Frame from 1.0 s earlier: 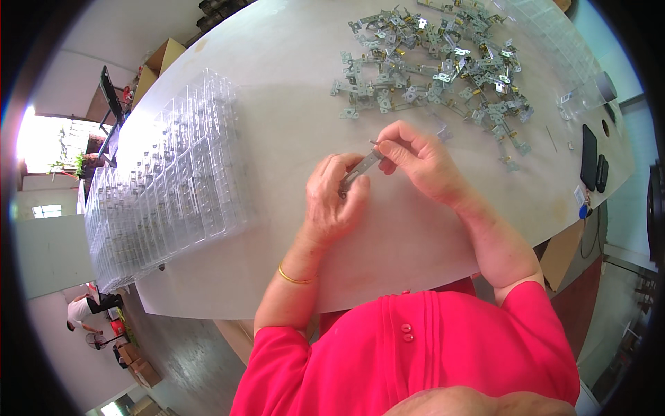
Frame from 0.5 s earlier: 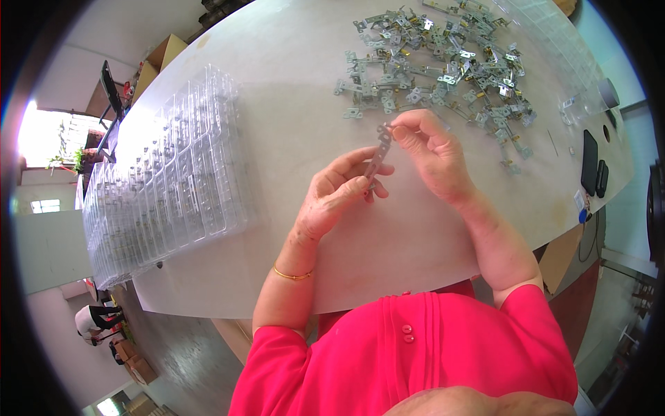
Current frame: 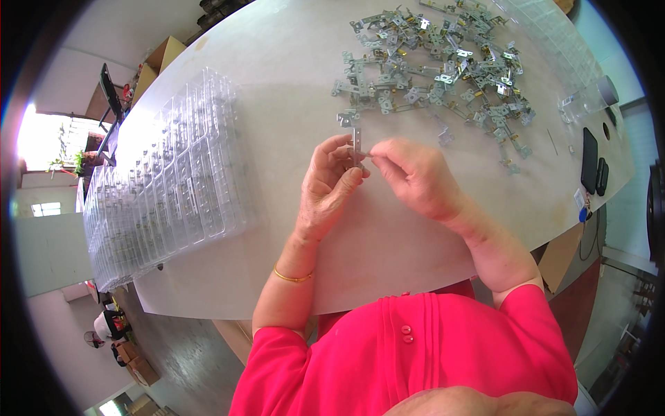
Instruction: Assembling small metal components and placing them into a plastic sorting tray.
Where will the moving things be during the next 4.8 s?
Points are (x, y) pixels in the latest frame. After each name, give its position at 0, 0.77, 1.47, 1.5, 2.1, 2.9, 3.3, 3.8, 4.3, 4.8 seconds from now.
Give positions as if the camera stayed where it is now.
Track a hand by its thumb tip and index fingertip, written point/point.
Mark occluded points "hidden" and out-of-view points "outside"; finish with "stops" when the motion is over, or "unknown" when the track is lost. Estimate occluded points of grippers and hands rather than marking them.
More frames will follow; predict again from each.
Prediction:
small metal bracket: (356, 144) (353, 141) (380, 157) (379, 156) (256, 133) (192, 135) hidden hidden hidden hidden
thin metal pin: (366, 155) (370, 149) (390, 128) (388, 129) (375, 141) (367, 154) (360, 161) (348, 181) (345, 186) (349, 176)
left hand: (360, 172)/(350, 136) (355, 170)/(351, 138) (378, 175)/(365, 161) (378, 175)/(365, 163) (254, 158)/(252, 152) (186, 123)/(185, 130) (188, 117)/(184, 121) (349, 97)/(337, 97) (363, 77)/(344, 86) (358, 77)/(347, 90)
right hand: (380, 160)/(380, 155) (384, 154)/(387, 151) (397, 132)/(391, 132) (397, 133)/(390, 133) (382, 145)/(379, 146) (375, 156)/(374, 158) (372, 162)/(370, 165) (361, 181)/(360, 181) (359, 186)/(357, 186) (362, 178)/(359, 179)

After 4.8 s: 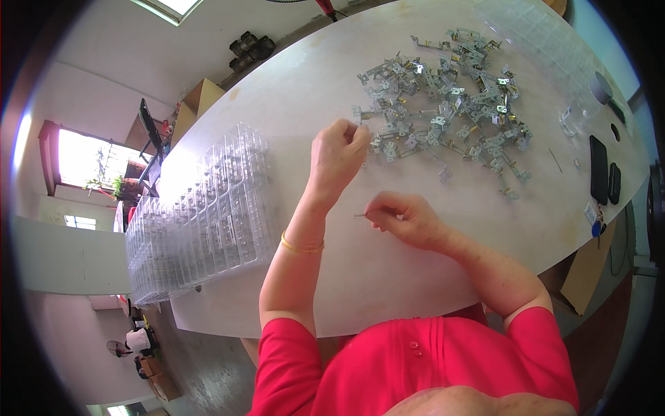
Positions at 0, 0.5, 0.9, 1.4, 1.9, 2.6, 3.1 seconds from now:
thin metal pin: (361, 215) (380, 175) (380, 183) (379, 184) (389, 172) (379, 184) (377, 185)
small metal bracket: (359, 125) (357, 192) (360, 198) (366, 200) (373, 201) (355, 195) (363, 197)
left hand: (362, 129)/(356, 140) (351, 186)/(360, 196) (353, 192)/(361, 201) (368, 200)/(361, 204) (372, 202)/(368, 206) (350, 192)/(357, 201) (361, 199)/(360, 204)
right hand: (371, 216)/(369, 217) (391, 183)/(388, 183) (387, 190)/(385, 189) (385, 193)/(384, 184) (393, 180)/(393, 177) (385, 190)/(388, 192) (391, 185)/(385, 188)

